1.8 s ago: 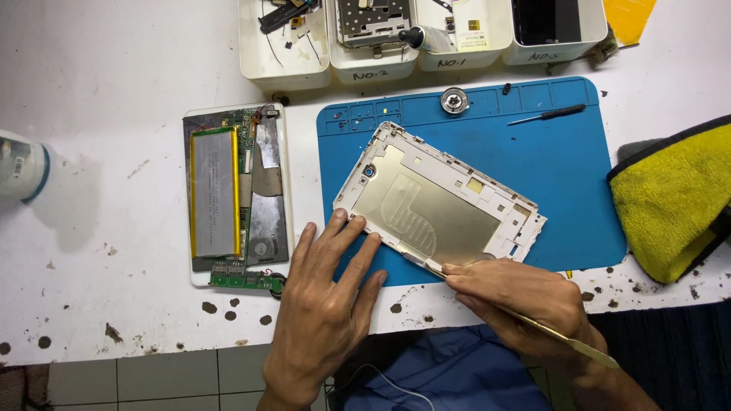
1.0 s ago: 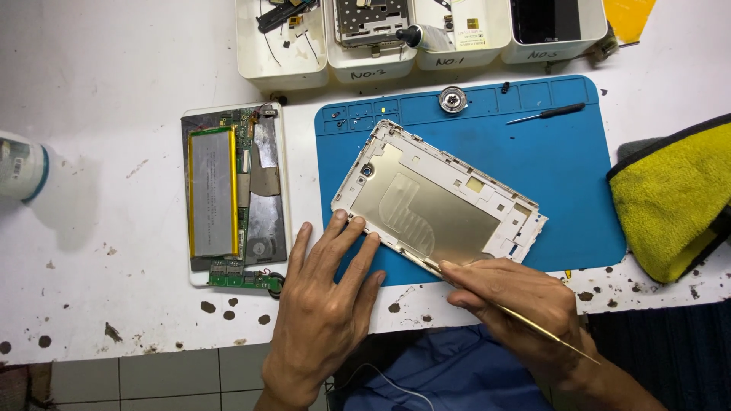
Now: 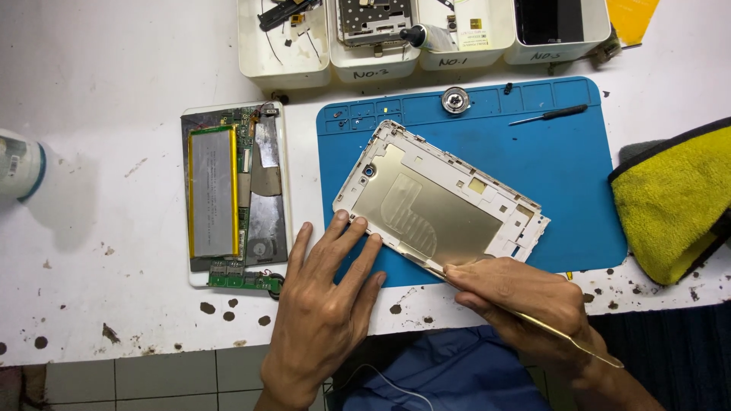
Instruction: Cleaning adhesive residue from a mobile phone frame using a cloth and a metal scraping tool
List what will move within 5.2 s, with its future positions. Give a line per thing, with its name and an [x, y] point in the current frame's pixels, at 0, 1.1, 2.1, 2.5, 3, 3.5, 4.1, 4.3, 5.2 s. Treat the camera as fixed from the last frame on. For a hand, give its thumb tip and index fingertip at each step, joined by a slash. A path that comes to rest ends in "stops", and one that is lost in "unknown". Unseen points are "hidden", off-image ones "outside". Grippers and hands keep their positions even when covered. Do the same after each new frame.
metal scraping tool: [523, 317] [571, 256] [546, 258] stops
left hand: [381, 274]/[380, 237] [386, 251]/[378, 244] [390, 259]/[387, 257] stops
right hand: [456, 299]/[447, 272] [577, 247]/[539, 250] [525, 250]/[493, 255] [522, 264]/[487, 261] [527, 252]/[490, 259] [521, 261]/[486, 263] [527, 259]/[490, 264] stops

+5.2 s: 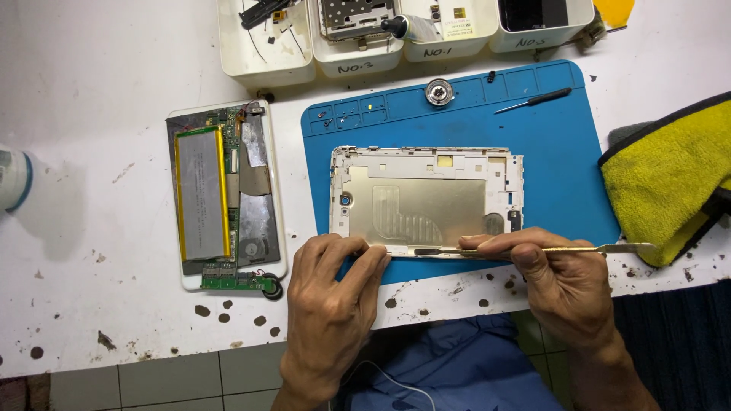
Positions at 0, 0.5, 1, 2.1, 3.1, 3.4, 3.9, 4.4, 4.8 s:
right hand: [517, 244]/[480, 249] [521, 243]/[484, 249] [523, 239]/[486, 248] [519, 240]/[483, 248] [527, 235]/[489, 247] [528, 235]/[489, 247] [516, 241]/[478, 247] stops

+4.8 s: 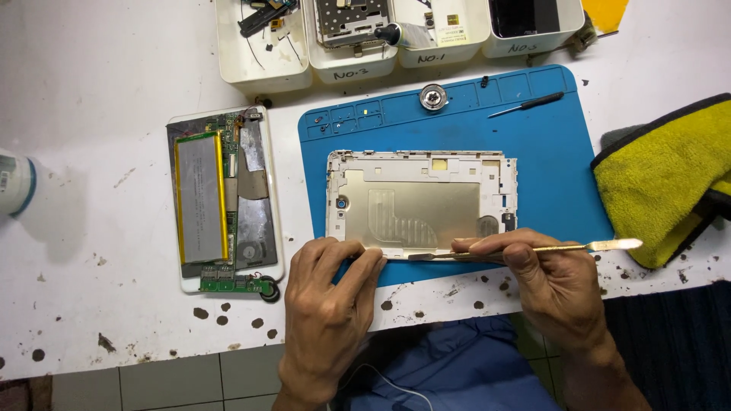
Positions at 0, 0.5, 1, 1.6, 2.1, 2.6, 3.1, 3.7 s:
metal scraping tool: [524, 250] [564, 240] [566, 241] [568, 242] [535, 255] [536, 265] [542, 252] [551, 253]
left hand: [379, 256]/[377, 252] [398, 257]/[393, 254] [405, 270]/[413, 253] [396, 252]/[398, 260] [356, 274]/[356, 262] [366, 266]/[362, 247] [386, 328]/[360, 271] [411, 342]/[374, 278]
right hand: [508, 245]/[470, 250] [580, 230]/[534, 240] [583, 229]/[536, 238] [585, 231]/[540, 238] [522, 250]/[495, 251] [505, 264]/[480, 259] [532, 242]/[499, 245] [564, 243]/[524, 241]

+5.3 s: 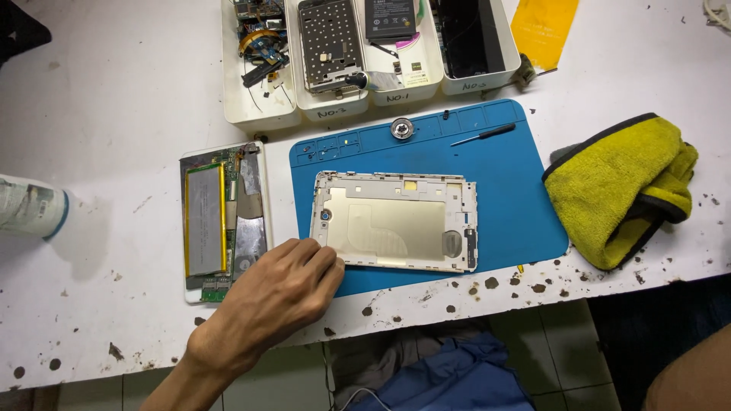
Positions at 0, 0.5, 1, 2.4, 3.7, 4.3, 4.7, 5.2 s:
white tablet frame with metal plate: [394, 221] [392, 221] [389, 218] [410, 236] [407, 219] stops
metal scraping tool: hidden [692, 127] hidden [488, 332] [524, 148] [518, 162] [525, 152] [525, 152]
left hand: [319, 268]/[332, 265] [304, 250]/[324, 242] [292, 228]/[290, 214] [339, 161]/[356, 153] [377, 302]/[352, 270] [390, 313]/[367, 261] [385, 306]/[363, 254] [345, 268]/[344, 248]

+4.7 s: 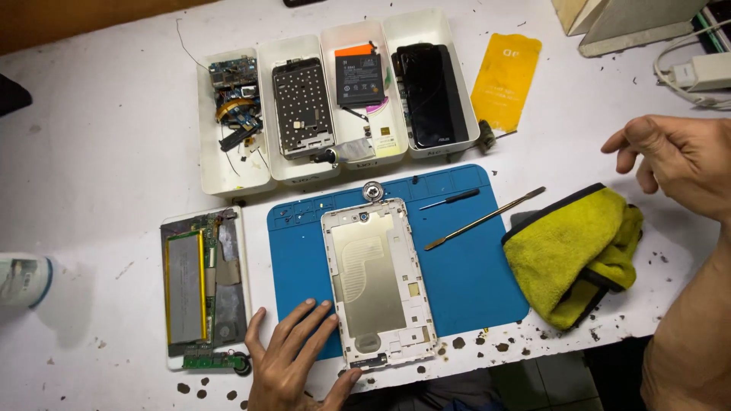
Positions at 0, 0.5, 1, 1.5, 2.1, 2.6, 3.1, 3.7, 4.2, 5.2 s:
yellow and grey microfiber cloth: [571, 253] [571, 253] [600, 276] [548, 375] [520, 335] [495, 324] [480, 282] [477, 271] [490, 257] [478, 262]
left hand: [359, 369]/[337, 318] [319, 338]/[317, 319] [309, 347]/[308, 341] [318, 348]/[308, 340] [447, 336]/[450, 321] [333, 388]/[330, 358] [336, 315]/[336, 265] [334, 292]/[338, 266] stops
right hand: [626, 118]/[608, 151] [636, 215]/[638, 168] [669, 198]/[685, 182] [555, 262]/[557, 232] [499, 335]/[515, 305] [459, 305]/[452, 292] [360, 317]/[345, 308] [345, 332]/[335, 317] [345, 323]/[332, 314] [349, 335]/[337, 330]

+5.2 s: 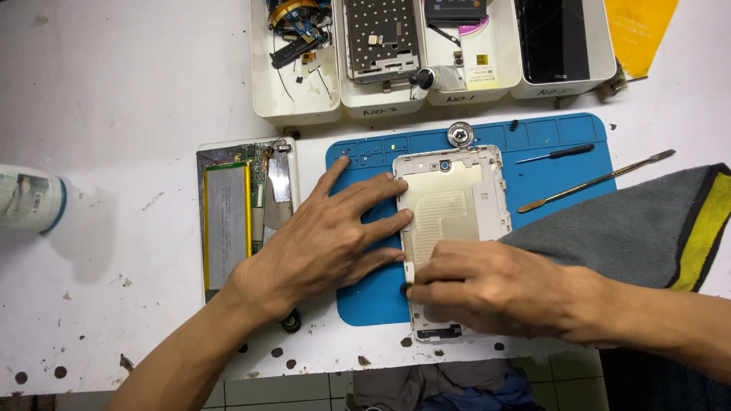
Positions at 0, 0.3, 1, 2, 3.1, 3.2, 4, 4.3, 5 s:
left hand: [402, 257]/[408, 218] [402, 256]/[407, 218] [403, 258]/[408, 218] [398, 246]/[407, 221] [400, 240]/[402, 198] [400, 239]/[401, 189] [378, 217]/[399, 193] stops
right hand: [424, 303]/[409, 295] [426, 287]/[408, 275] [427, 289]/[401, 277] [418, 289]/[399, 271] [420, 309]/[402, 297] [418, 304]/[399, 288] [416, 290]/[397, 275] [413, 274]/[394, 261] [411, 291]/[400, 281]

